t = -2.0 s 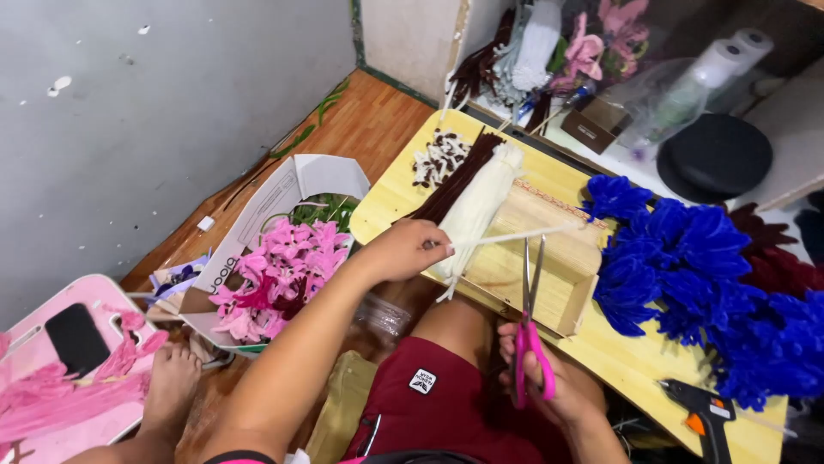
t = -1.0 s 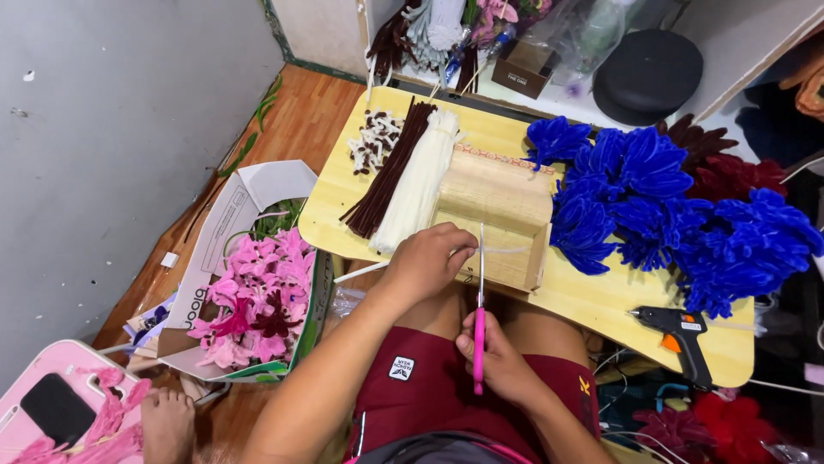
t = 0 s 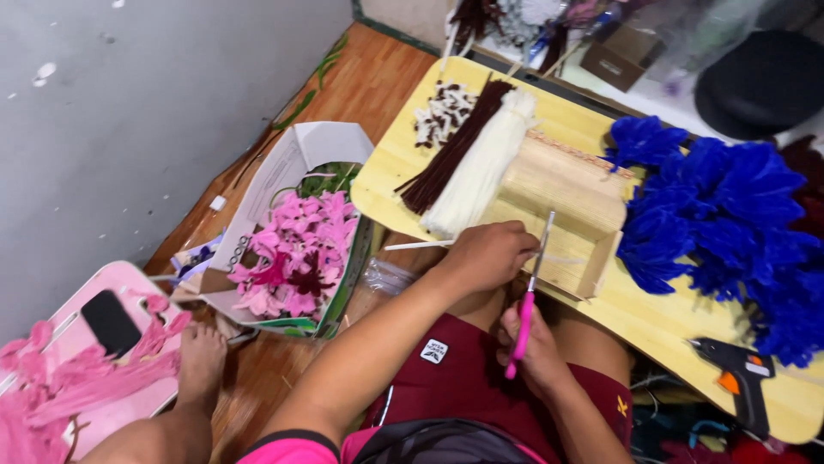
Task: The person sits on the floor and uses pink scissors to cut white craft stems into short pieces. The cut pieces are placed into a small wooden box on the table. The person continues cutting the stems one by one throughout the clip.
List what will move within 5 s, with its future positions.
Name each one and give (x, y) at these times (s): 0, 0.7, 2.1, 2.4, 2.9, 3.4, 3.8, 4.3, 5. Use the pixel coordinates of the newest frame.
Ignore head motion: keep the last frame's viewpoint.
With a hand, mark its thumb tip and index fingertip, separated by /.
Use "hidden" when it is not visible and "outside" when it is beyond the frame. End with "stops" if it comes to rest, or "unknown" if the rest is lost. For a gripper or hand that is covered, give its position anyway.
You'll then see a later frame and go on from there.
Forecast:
white craft stem: (483, 246) (487, 246) (475, 247) (465, 240) (471, 239) (463, 237) (484, 229) (489, 239) (479, 240)
left hand: (530, 253)/(535, 253) (526, 254)/(536, 251) (519, 256)/(522, 256) (515, 250)/(519, 250) (514, 250)/(517, 251) (505, 229)/(516, 227) (504, 232)/(512, 232) (512, 247)/(517, 247) (507, 245)/(507, 250)
right hand: (506, 310)/(516, 319) (507, 310)/(514, 320) (518, 299)/(510, 312) (509, 302)/(508, 314) (517, 300)/(508, 311) (517, 314)/(506, 312) (506, 317)/(510, 321) (503, 308)/(496, 314) (499, 302)/(498, 318)

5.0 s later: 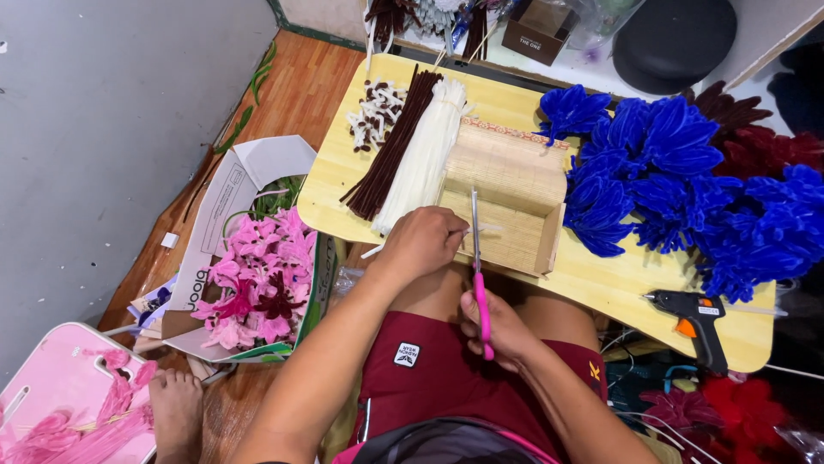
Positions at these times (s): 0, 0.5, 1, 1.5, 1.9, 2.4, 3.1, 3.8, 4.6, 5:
pink-handled scissors: (478, 275) (479, 283) (473, 276) (475, 273) (473, 274) (475, 273) (477, 275) (478, 280) (475, 276) (530, 278)
white craft stem: (431, 235) (422, 231) (440, 232) (449, 232) (450, 232) (450, 232) (446, 232) (445, 233) (452, 234) hidden
left hand: (459, 235)/(461, 239) (456, 228)/(467, 224) (458, 234)/(462, 238) (462, 234)/(461, 239) (462, 233)/(459, 239) (463, 234)/(459, 240) (461, 235)/(462, 239) (443, 230)/(453, 244) (459, 230)/(463, 248) (497, 221)/(504, 224)
right hand: (461, 292)/(463, 307) (460, 299)/(465, 312) (454, 294)/(461, 304) (454, 287)/(457, 298) (455, 290)/(454, 300) (455, 291)/(458, 303) (457, 295)/(459, 306) (458, 297)/(461, 307) (456, 294)/(460, 311) (515, 294)/(508, 306)

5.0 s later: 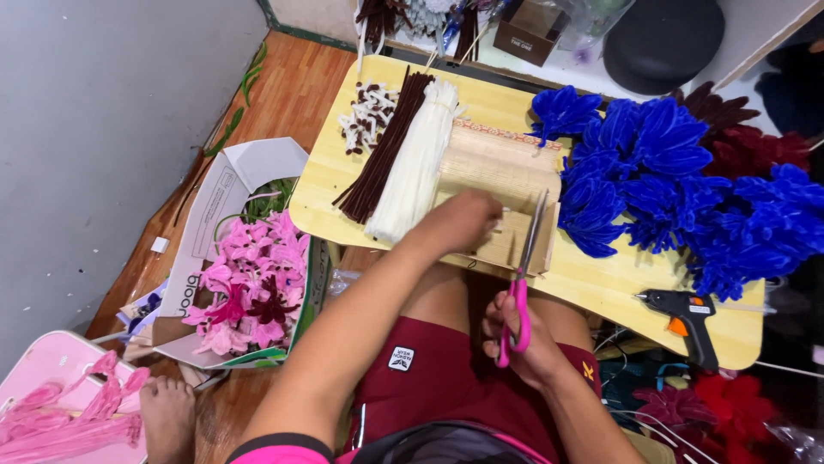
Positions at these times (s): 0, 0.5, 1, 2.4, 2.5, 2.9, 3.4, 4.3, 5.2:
pink-handled scissors: (521, 281) (536, 274) (510, 266) (491, 294) (492, 289) (488, 288) (468, 287) (457, 270) (459, 280)
left hand: (489, 224)/(495, 226) (460, 241)/(451, 233) (420, 189)/(404, 189) (373, 255)/(367, 261) (375, 258)/(369, 264) (385, 259)/(393, 250) (446, 210)/(450, 207) (444, 227)/(451, 220) (427, 226)/(432, 227)
right hand: (507, 296)/(500, 309) (516, 283)/(514, 300) (483, 286)/(495, 297) (497, 315)/(476, 321) (498, 312)/(476, 317) (470, 315)/(481, 322) (449, 312)/(464, 321) (437, 288)/(447, 297) (444, 303)/(440, 294)

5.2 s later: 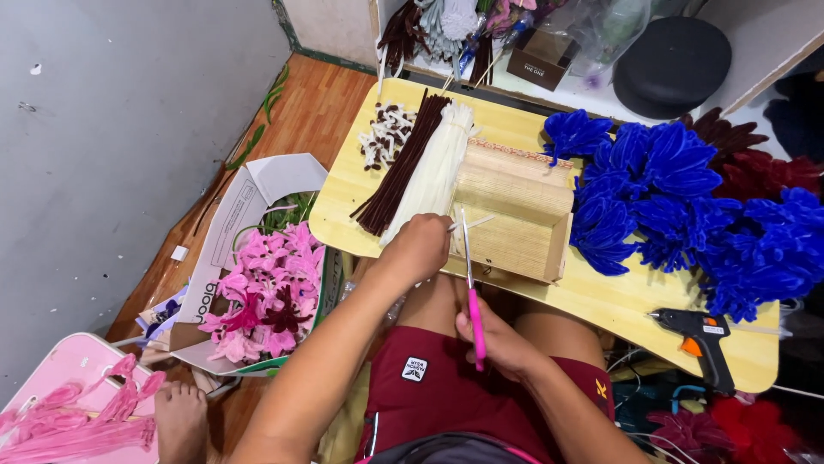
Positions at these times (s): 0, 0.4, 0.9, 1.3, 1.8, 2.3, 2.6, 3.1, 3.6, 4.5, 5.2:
pink-handled scissors: (472, 291) (485, 280) (464, 277) (468, 275) (476, 282) (469, 281) (471, 278) (476, 278) (485, 277) (471, 279) (509, 280)
white craft stem: (422, 244) (428, 235) (424, 240) (426, 237) (437, 235) (441, 235) (444, 234) (448, 233) (449, 232) (455, 234) (480, 215)
left hand: (443, 237)/(447, 239) (444, 232)/(451, 227) (452, 236)/(454, 236) (453, 231)/(455, 232) (448, 235)/(457, 229) (452, 237)/(455, 242) (458, 239)/(461, 241) (454, 226)/(460, 239) (445, 234)/(453, 244) (461, 235)/(466, 250) (483, 213)/(488, 216)
right hand: (458, 313)/(453, 305) (467, 299)/(466, 308) (449, 294)/(443, 292) (451, 290)/(446, 299) (458, 298)/(457, 309) (453, 296)/(447, 301) (455, 294)/(448, 301) (460, 296)/(456, 306) (465, 293)/(467, 307) (455, 297)/(450, 306) (503, 286)/(490, 303)

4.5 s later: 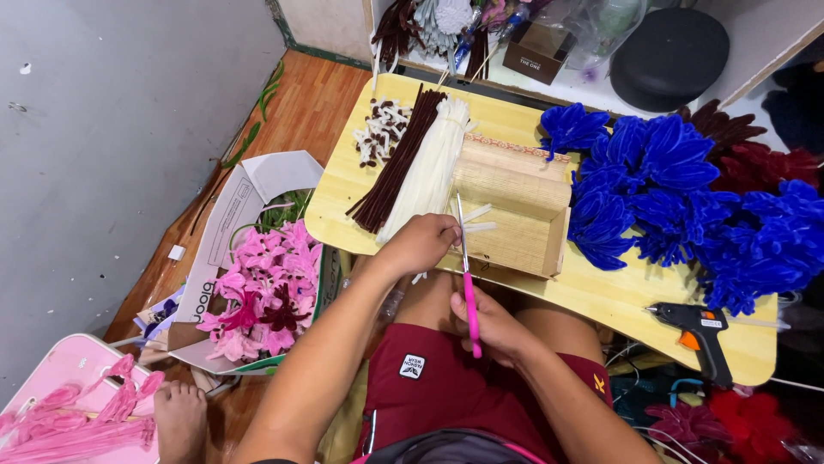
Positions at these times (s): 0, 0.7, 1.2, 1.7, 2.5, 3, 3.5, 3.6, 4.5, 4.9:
pink-handled scissors: (467, 276) (505, 276) (505, 277) (497, 284) (493, 283) (495, 283) (480, 288) (480, 291) (522, 267) (539, 218)
white craft stem: (451, 231) (476, 212) hidden hidden hidden hidden hidden hidden hidden hidden
white craft stem: hidden hidden hidden hidden hidden (398, 217) (424, 245) (421, 245) (450, 229) (459, 247)
white craft stem: hidden hidden hidden hidden hidden (395, 221) (414, 251) (417, 243) (411, 230) (451, 203)
left hand: (456, 232)/(462, 247) (479, 209)/(484, 212) (427, 196)/(414, 202) (416, 196)/(410, 208) (418, 184)/(423, 192) (393, 219)/(394, 216) (392, 268)/(396, 270) (393, 267)/(397, 269) (431, 246)/(435, 238) (437, 258)/(442, 254)
right hand: (451, 294)/(447, 303) (499, 283)/(486, 300) (488, 293)/(495, 309) (480, 302)/(490, 316) (477, 301)/(486, 317) (483, 302)/(480, 314) (461, 317)/(471, 322) (462, 319)/(474, 326) (486, 287)/(497, 285) (502, 233)/(503, 239)

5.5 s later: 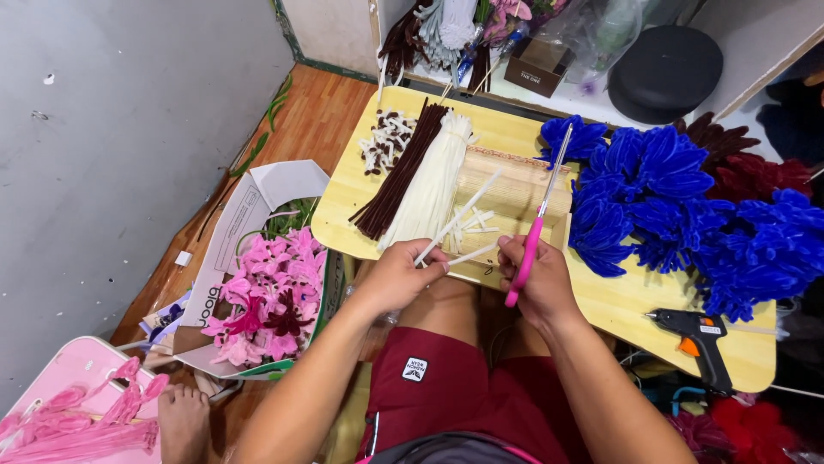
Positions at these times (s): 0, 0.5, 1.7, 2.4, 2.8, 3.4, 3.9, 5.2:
pink-handled scissors: (537, 223) (552, 222) (472, 298) (469, 289) (469, 282) (471, 285) (481, 287) (474, 294)
white craft stem: (463, 258) (457, 267) (422, 257) (427, 253) (439, 244) (444, 239) (443, 244) (441, 245)
white craft stem: (458, 215) (461, 220) (477, 216) (477, 219) (478, 212) (469, 210) (456, 192) (472, 186)
left hand: (443, 268)/(446, 263) (449, 271)/(454, 268) (450, 246)/(457, 241) (453, 248)/(461, 244) (454, 249)/(458, 245) (453, 245)/(458, 242) (443, 243)/(451, 250) (447, 234)/(456, 248)
right hand: (499, 240)/(504, 248) (504, 238)/(516, 240) (453, 318)/(469, 331) (452, 304)/(466, 320) (453, 293)/(452, 312) (454, 294)/(452, 315) (461, 301)/(466, 318) (456, 307)/(452, 318)

